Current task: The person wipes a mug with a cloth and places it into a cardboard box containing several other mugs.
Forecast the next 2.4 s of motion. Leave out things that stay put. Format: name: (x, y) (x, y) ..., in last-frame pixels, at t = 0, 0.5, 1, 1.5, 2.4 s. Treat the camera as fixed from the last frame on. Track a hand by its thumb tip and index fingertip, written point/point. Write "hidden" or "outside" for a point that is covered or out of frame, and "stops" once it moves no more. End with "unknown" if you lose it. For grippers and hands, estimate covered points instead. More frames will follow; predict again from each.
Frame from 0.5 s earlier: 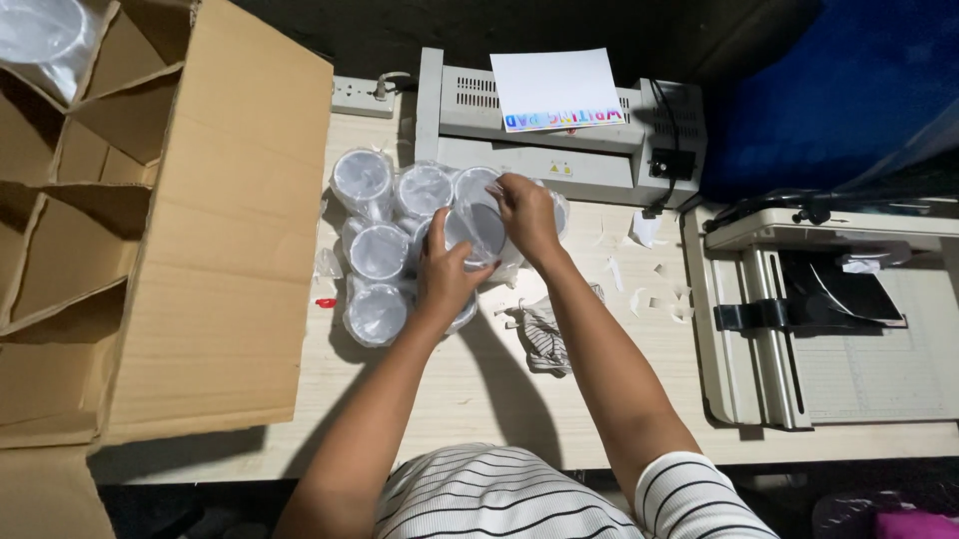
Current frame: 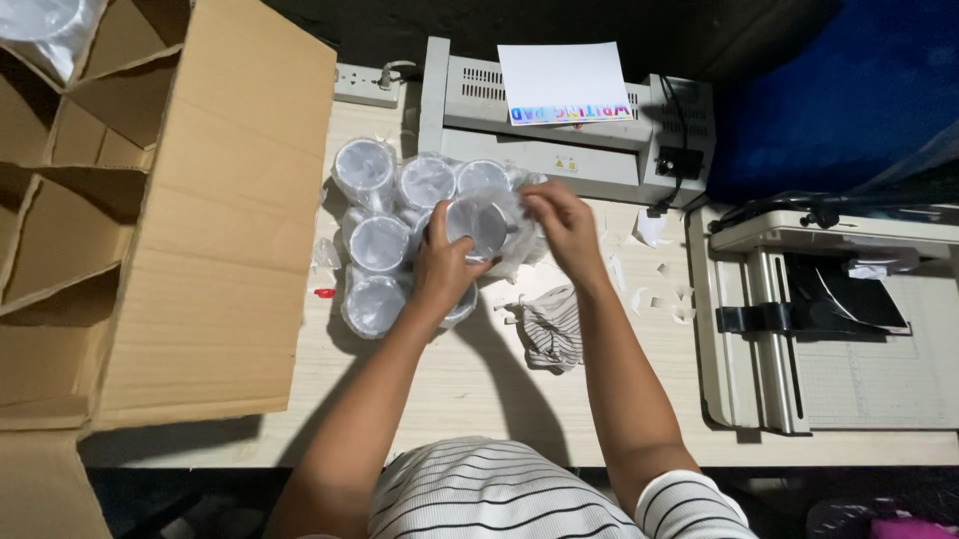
white mug in clear plastic bag: (479, 229) (488, 227) (486, 227) (493, 231) (494, 213)
left hand: (485, 265)/(468, 248) (485, 254)/(476, 257) (488, 242)/(500, 221) (491, 232)/(491, 222) (476, 223)/(475, 218)
right hand: (525, 205)/(517, 203) (520, 247)/(519, 216) (506, 249)/(501, 241) (494, 263)/(498, 238) (487, 271)/(495, 257)

